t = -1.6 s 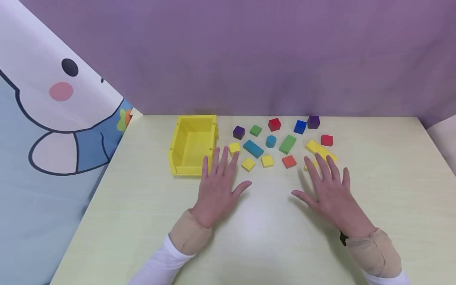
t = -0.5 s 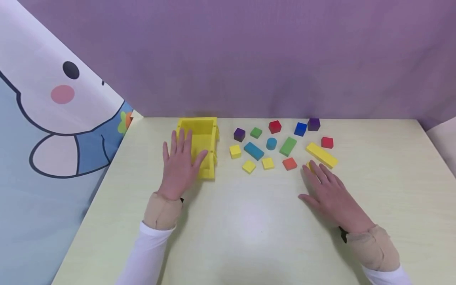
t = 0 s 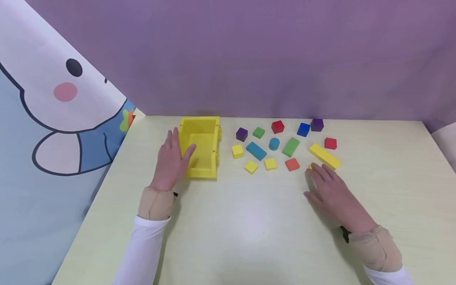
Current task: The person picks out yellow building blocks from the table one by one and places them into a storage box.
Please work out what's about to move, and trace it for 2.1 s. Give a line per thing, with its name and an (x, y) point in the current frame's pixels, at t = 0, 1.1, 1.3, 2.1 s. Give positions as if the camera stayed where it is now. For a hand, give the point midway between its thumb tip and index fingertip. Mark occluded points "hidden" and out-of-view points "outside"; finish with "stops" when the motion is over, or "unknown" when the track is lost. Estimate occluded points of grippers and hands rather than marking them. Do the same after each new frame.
flat yellow square block: (312, 168) (315, 182) (312, 179) (291, 169)
right hand: (305, 184) (311, 186) (309, 184) (287, 174)

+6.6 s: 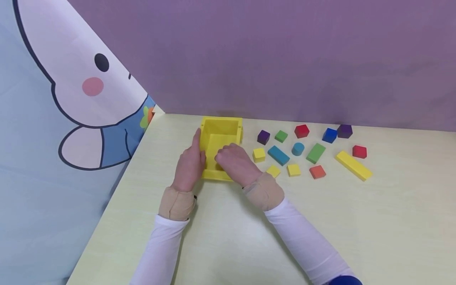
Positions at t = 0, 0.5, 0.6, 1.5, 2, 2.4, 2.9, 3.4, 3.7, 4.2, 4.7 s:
right hand: (221, 164) (215, 163) (215, 163) (223, 158) (235, 153) (245, 153) (250, 156) (253, 159) (253, 158) (253, 154) (250, 148)

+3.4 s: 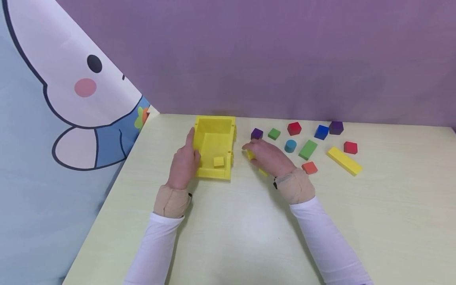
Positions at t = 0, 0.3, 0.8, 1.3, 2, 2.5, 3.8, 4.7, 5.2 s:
yellow cube block: (251, 154) (250, 153) (251, 150) (248, 145) (240, 140) (224, 140) (215, 148) stops
right hand: (246, 157) (246, 155) (246, 152) (243, 146) (235, 143) (220, 143) (212, 151) (214, 150) (210, 150)

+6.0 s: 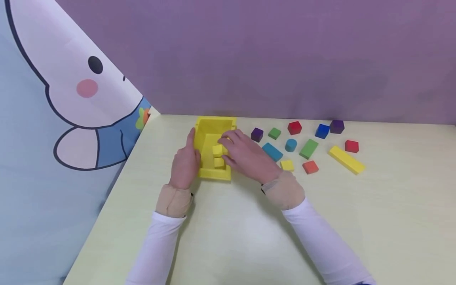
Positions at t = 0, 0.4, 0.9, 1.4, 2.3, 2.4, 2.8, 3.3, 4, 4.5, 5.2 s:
flat yellow square block: (268, 167) (268, 167) (268, 167) (266, 167) (259, 159) (258, 156) (256, 151) (249, 143) (232, 137) (225, 137) (220, 137)
right hand: (220, 150) (238, 147) (257, 156) (260, 171) (255, 162) (254, 159) (251, 154) (242, 146) (226, 142) (220, 140) (217, 140)

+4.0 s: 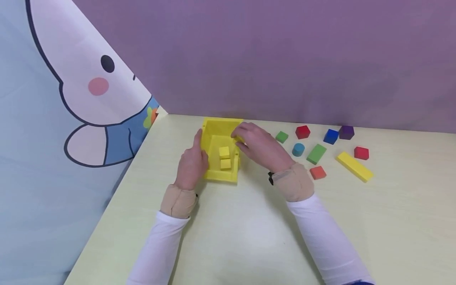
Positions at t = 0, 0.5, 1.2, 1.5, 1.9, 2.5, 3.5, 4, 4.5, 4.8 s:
flat yellow square block: (239, 139) (232, 139) (227, 139) (226, 139) (224, 140) hidden (223, 144) (228, 144) stops
right hand: (233, 144) (227, 141) (224, 141) (222, 141) (221, 139) (224, 138) (217, 133) (225, 135) (239, 141) (251, 145)

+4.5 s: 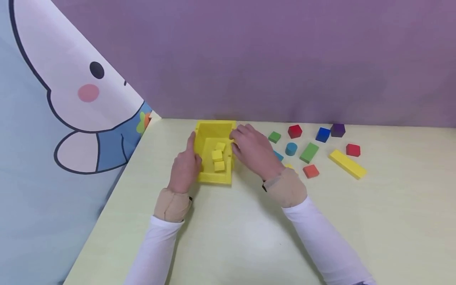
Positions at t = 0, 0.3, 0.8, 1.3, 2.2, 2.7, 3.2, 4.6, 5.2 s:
flat yellow square block: (289, 168) hidden hidden hidden (285, 168) (285, 165) (284, 164) (259, 154) (247, 152)
right hand: (231, 142) (243, 146) (261, 154) (272, 163) (279, 170) (280, 168) (278, 166) (252, 158) (240, 156)

